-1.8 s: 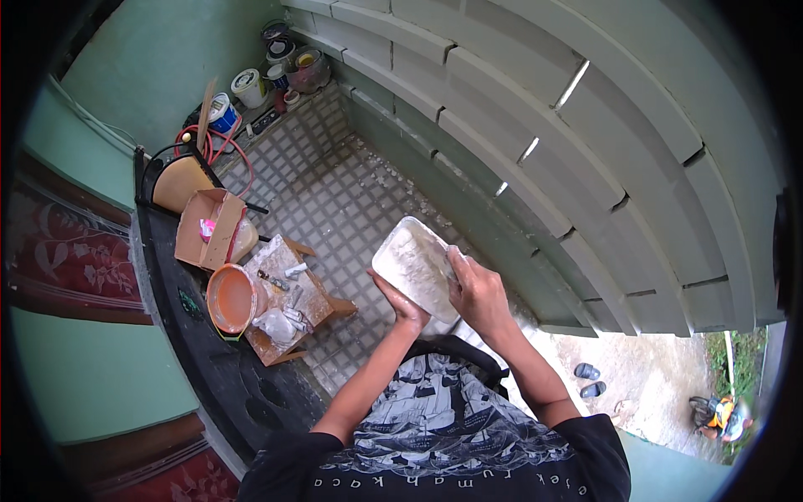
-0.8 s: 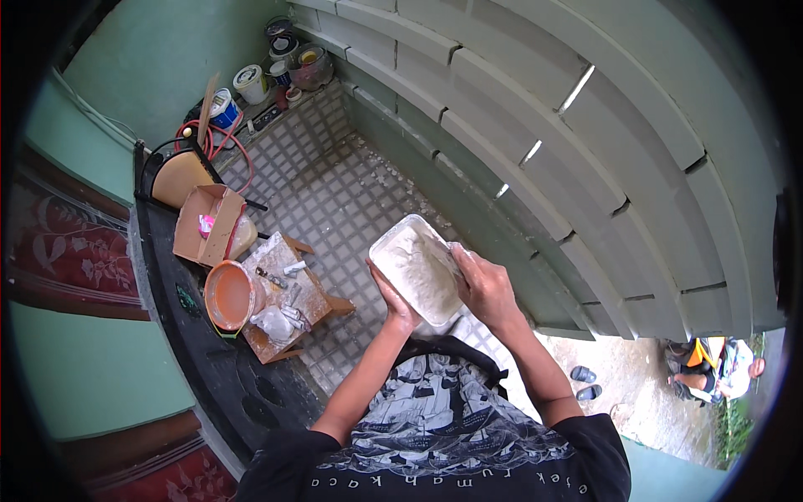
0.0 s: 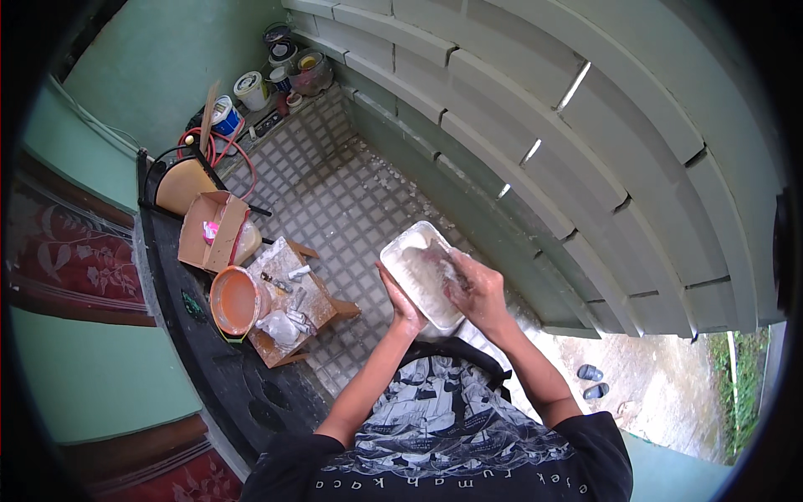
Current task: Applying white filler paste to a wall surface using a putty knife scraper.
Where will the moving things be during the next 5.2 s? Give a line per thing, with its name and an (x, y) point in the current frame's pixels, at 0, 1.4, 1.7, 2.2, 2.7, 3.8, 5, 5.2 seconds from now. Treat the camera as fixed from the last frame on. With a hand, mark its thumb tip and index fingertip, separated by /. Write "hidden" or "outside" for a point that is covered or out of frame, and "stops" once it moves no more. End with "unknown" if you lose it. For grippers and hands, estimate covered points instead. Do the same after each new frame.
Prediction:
red putty scraper: (442, 264) (444, 266) (452, 263) (439, 268) (439, 266) (453, 262) (478, 264) (457, 272)
left hand: (374, 264)/(411, 243) (370, 260)/(408, 238) (370, 260)/(408, 238) (372, 260)/(410, 237) (373, 259)/(410, 239) (376, 258)/(419, 236) (382, 265)/(428, 241) (382, 266)/(422, 242)
right hand: (449, 284)/(450, 251) (459, 288)/(468, 274) (470, 284)/(481, 271) (460, 292)/(466, 277) (464, 287)/(474, 275) (479, 275)/(475, 256) (478, 284)/(488, 255) (460, 295)/(469, 263)

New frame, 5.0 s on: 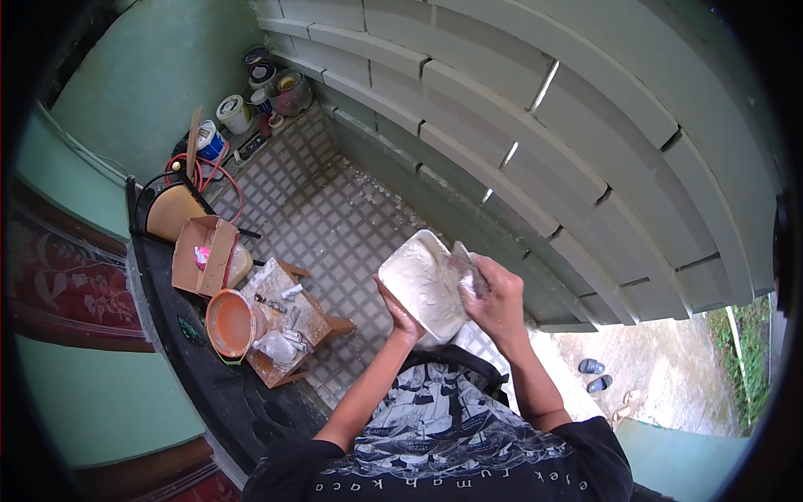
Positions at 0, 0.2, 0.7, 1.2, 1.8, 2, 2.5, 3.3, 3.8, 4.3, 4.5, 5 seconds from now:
white plastic tub of filler: (424, 285) (423, 284) (426, 285) (434, 289) (493, 286) (517, 287) (571, 291) (577, 281) (577, 284) (583, 282) (583, 282) (588, 274)
red putty scraper: (462, 267) (443, 277) (445, 275) (473, 265) (534, 285) (565, 288) (606, 303) (627, 282) (628, 286) (719, 298) (772, 299) hidden
left hand: (370, 277)/(413, 249) (370, 278)/(407, 251) (378, 277)/(415, 253) (384, 270)/(424, 250) (454, 255)/(492, 250) (483, 253)/(518, 253) (558, 252)/(579, 263) (572, 240)/(588, 263) (575, 243)/(589, 266) (580, 243)/(590, 260) (579, 243)/(589, 257) (580, 237)/(602, 248)
right hand: (464, 287)/(470, 258) (447, 299)/(453, 267) (456, 295)/(458, 269) (495, 276)/(495, 256) (547, 306)/(555, 286) (567, 316)/(579, 296) (606, 319)/(618, 306) (631, 295)/(634, 282) (635, 304)/(637, 295) (714, 318)/(727, 317) unknown

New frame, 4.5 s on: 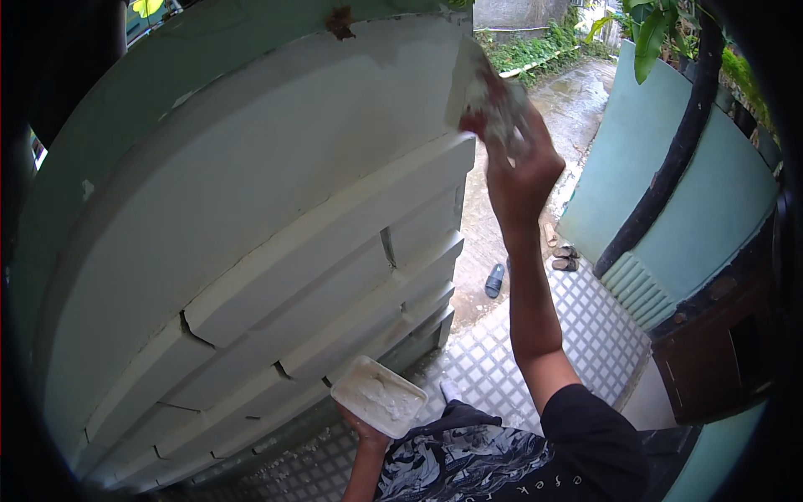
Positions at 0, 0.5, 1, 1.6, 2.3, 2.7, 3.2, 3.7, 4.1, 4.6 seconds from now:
white plastic tub of filler: (379, 397) (367, 404) (362, 409) (360, 407) (363, 402) (368, 399) stops
red putty scraper: (484, 98) (447, 60) (400, 75) (474, 83) (390, 78) (432, 68) (472, 96) (368, 104) (463, 79) (478, 77)
left hand: (332, 402)/(354, 376) (324, 409)/(342, 377) (322, 415)/(334, 387) (322, 414)/(337, 387) (321, 408)/(338, 381) (325, 405)/(342, 378) (329, 403)/(346, 377) (327, 405)/(347, 377) (330, 404)/(350, 378) (331, 399)/(351, 373)
right hand: (492, 126)/(506, 93) (442, 101)/(455, 57) (400, 119)/(398, 73) (459, 119)/(472, 78) (381, 128)/(370, 83) (431, 111)/(438, 78) (480, 123)/(492, 95) (392, 163)/(385, 108) (468, 112)/(467, 76) (485, 106)/(490, 64)

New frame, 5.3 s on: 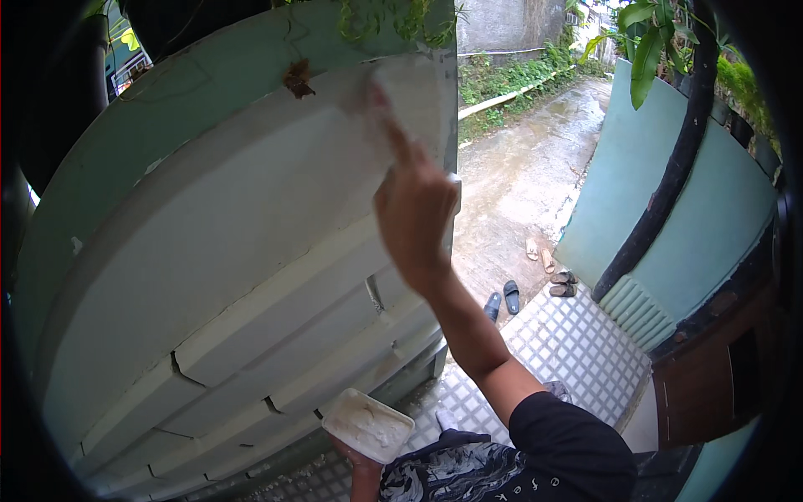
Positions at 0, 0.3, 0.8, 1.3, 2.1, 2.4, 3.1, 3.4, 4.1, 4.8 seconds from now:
white plastic tub of filler: (369, 425) (369, 426) (366, 424) (366, 426) (363, 428) (365, 427) (362, 425) (360, 427) (352, 411) (338, 424)
red putty scraper: (379, 103) (460, 107) (471, 133) (446, 144) (381, 191) (457, 142) (346, 135) (445, 127) (367, 352) (332, 420)
left hand: (326, 428)/(347, 404) (326, 428)/(347, 403) (324, 427)/(347, 403) (323, 429)/(347, 405) (321, 430)/(341, 407) (323, 431)/(343, 406) (319, 428)/(338, 403) (317, 433)/(333, 407) (309, 424)/(326, 392) (297, 428)/(321, 398)
right hand: (400, 174)/(385, 118) (464, 137)/(461, 96) (482, 168)/(481, 124) (454, 183)/(463, 138) (396, 230)/(386, 183) (467, 175)/(470, 137) (375, 201)/(354, 148) (458, 164)/(456, 117) (394, 351)/(386, 316) (349, 416)/(331, 395)

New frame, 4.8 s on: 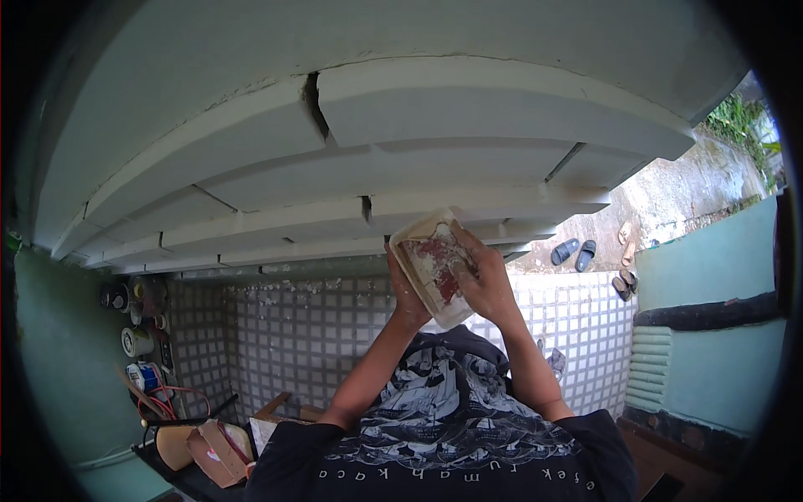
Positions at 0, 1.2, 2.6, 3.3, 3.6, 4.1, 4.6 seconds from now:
white plastic tub of filler: (430, 267) (449, 266) (439, 274) (435, 278) (439, 280) (441, 279) (434, 277)
red putty scraper: (435, 261) (640, 169) (710, 52) (679, 70) (710, 98) (725, 88) (724, 79)
left hand: (382, 249)/(429, 230) (398, 242)/(435, 224) (390, 249)/(425, 234) (387, 247)/(427, 228) (389, 251)/(433, 230) (393, 255)/(430, 238) (383, 259)/(418, 238)
right hand: (459, 267)/(452, 232) (669, 197)/(670, 169) (687, 77)/(724, 62) (662, 101)/(705, 86) (697, 121)/(731, 119) (702, 113)/(744, 102) (707, 105)/(743, 95)

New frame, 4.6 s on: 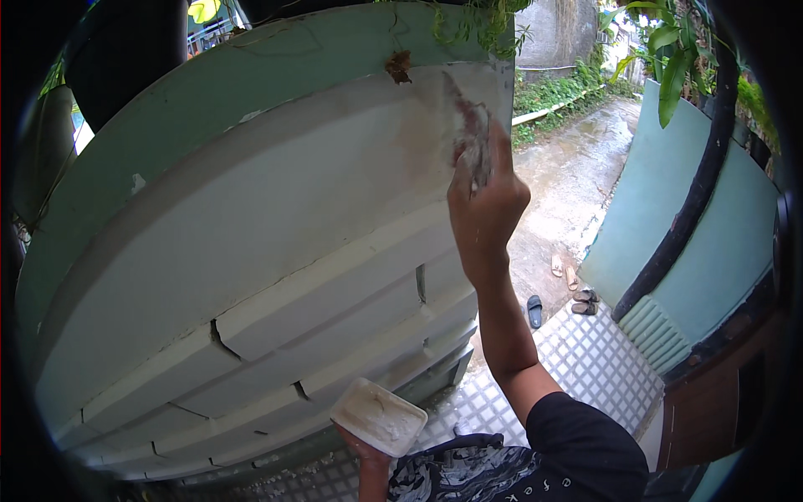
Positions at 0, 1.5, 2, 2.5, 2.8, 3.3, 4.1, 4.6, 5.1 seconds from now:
red putty scraper: (467, 125) (435, 179) (418, 198) (460, 167) (529, 141) (531, 123) (407, 141) (380, 184) (361, 179)
right hand: (467, 164)/(490, 117) (446, 215)/(462, 174) (439, 228)/(448, 192) (476, 202)/(483, 168) (530, 159)/(542, 136) (536, 143)/(545, 116) (432, 179)/(420, 136) (397, 223)/(388, 173) (378, 224)/(372, 176)

